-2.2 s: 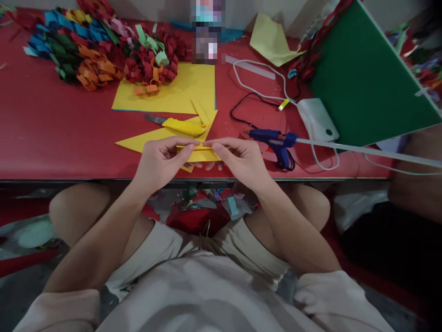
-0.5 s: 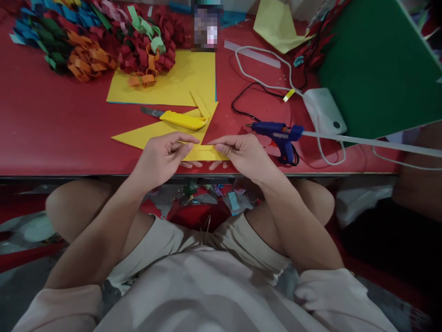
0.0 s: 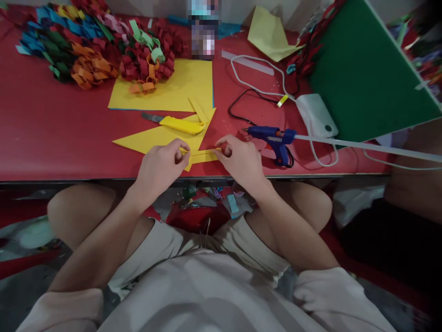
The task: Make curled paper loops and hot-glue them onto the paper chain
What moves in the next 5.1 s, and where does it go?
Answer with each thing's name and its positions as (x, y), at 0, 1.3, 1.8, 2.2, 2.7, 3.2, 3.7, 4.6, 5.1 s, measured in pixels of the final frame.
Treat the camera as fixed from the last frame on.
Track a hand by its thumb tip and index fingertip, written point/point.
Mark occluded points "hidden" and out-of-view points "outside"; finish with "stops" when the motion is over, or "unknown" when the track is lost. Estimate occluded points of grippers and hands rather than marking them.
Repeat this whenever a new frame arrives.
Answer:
folded yellow paper strip: (202, 156) (197, 152) (194, 153) (193, 153) (195, 153) (195, 153) (193, 154) (198, 153) (203, 153)
blue hot glue gun: (274, 138) (269, 136) (219, 154) (215, 158) (217, 158) (220, 156) (237, 144) (269, 131) (269, 131)
left hand: (188, 155)/(188, 152) (190, 180)/(194, 164) (186, 183)/(193, 163) (184, 181)/(192, 164) (181, 182)/(192, 164) (181, 181)/(192, 166) (183, 181)/(193, 167) (187, 163)/(188, 160) (188, 161)/(197, 148)
right hand: (215, 148)/(218, 147) (264, 151)/(266, 155) (227, 169)/(232, 171) (224, 171)/(228, 172) (224, 172)/(229, 173) (227, 170)/(231, 171) (240, 159)/(244, 162) (267, 164)/(279, 158) (212, 138)/(209, 142)

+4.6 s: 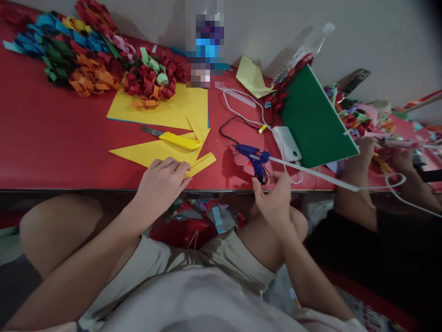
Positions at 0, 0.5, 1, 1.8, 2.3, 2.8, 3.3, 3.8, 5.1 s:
folded yellow paper strip: (196, 168) (200, 168) (199, 163) (202, 159) (201, 160) (200, 160) (199, 163) (199, 164) (199, 167)
left hand: (185, 176)/(186, 173) (187, 174)/(196, 163) (190, 168)/(190, 162) (187, 159)/(187, 154) (187, 160)/(186, 156) (196, 171)/(190, 151) (196, 170)/(192, 150) (196, 170)/(193, 155) (191, 175)/(196, 167)
right hand: (253, 180)/(262, 176) (209, 155)/(205, 158) (205, 158)/(204, 160) (213, 168)/(211, 157) (213, 168)/(215, 159) (213, 168)/(215, 161) (213, 171)/(211, 164) (212, 174)/(211, 162) (209, 174)/(206, 164)

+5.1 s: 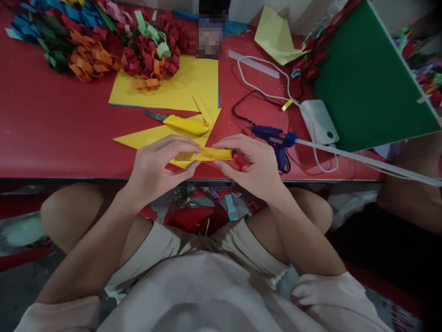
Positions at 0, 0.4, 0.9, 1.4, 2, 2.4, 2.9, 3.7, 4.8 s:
folded yellow paper strip: (205, 154) (204, 155) (202, 153) (205, 155) (205, 155) (204, 154) (205, 164) (206, 154) (203, 159)
left hand: (196, 164)/(202, 154) (195, 162)/(200, 155) (201, 159)/(197, 142) (203, 156)/(198, 147) (201, 154)/(200, 149) (198, 154)/(199, 150) (198, 169)/(205, 167) (173, 164)/(198, 158) (187, 170)/(187, 159)
right hand: (217, 162)/(213, 150) (216, 161)/(211, 152) (217, 161)/(214, 151) (214, 161)/(211, 152) (215, 157)/(211, 155) (216, 156)/(212, 155) (203, 165)/(203, 163) (225, 160)/(213, 155) (226, 172)/(215, 152)

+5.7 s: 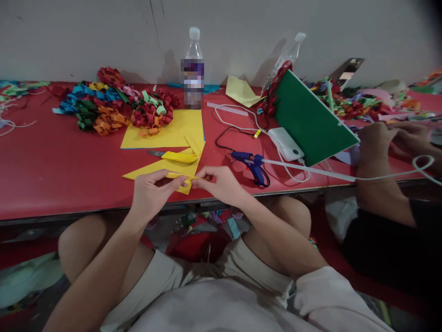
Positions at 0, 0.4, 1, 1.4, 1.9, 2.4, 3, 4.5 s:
folded yellow paper strip: (186, 177) (180, 169) (184, 165) (179, 167) (181, 168) (185, 175) (192, 177) (190, 175)
blue hot glue gun: (249, 160) (249, 160) (249, 160) (249, 160) (249, 160) (249, 160) (249, 160) (219, 183)
left hand: (185, 177)/(184, 179) (174, 166)/(171, 168) (170, 162)/(167, 157) (182, 170)/(181, 168) (182, 170)/(180, 167) (178, 176)/(175, 170) (182, 182)/(185, 179) (181, 179)/(182, 177)
right hand: (191, 180)/(194, 184) (199, 173)/(199, 179) (202, 168)/(202, 173) (192, 178)/(195, 183) (188, 176)/(187, 185) (203, 176)/(198, 176) (260, 182)/(267, 177) (220, 195)/(225, 199)

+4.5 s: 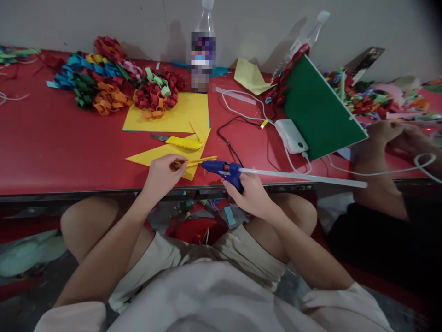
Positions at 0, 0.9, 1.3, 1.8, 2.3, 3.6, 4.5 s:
blue hot glue gun: (225, 171) (217, 170) (221, 169) (215, 170) (212, 171) (238, 166) (249, 155)
right hand: (225, 182)/(230, 187) (218, 181)/(219, 176) (222, 179)/(222, 176) (215, 180)/(216, 177) (213, 181)/(215, 176) (235, 176)/(244, 187) (271, 182)/(270, 177)

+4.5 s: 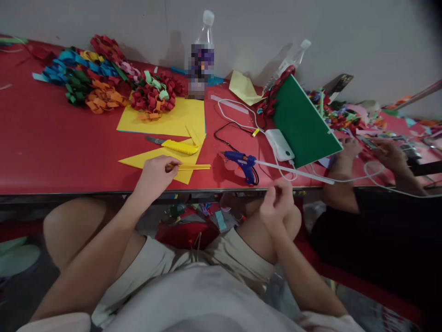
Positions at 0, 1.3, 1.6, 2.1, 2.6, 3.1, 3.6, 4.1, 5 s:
folded yellow paper strip: (190, 167) (197, 167) (195, 166) (192, 165) (192, 157) (197, 160) (195, 158) (194, 161) (200, 144)
left hand: (177, 166)/(181, 165) (174, 179)/(185, 168) (190, 166)/(188, 163) (191, 164)/(185, 164) (183, 152)/(178, 151) (201, 162)/(195, 163) (195, 154)/(190, 156) (190, 149)/(190, 152) (156, 131)/(162, 127)
right hand: (263, 186)/(261, 182) (215, 177)/(208, 169) (205, 169)/(206, 168) (194, 166)/(202, 172) (204, 165)/(210, 172) (200, 167)/(198, 169) (201, 164)/(205, 173) (199, 168)/(196, 172) (198, 140)/(202, 152)

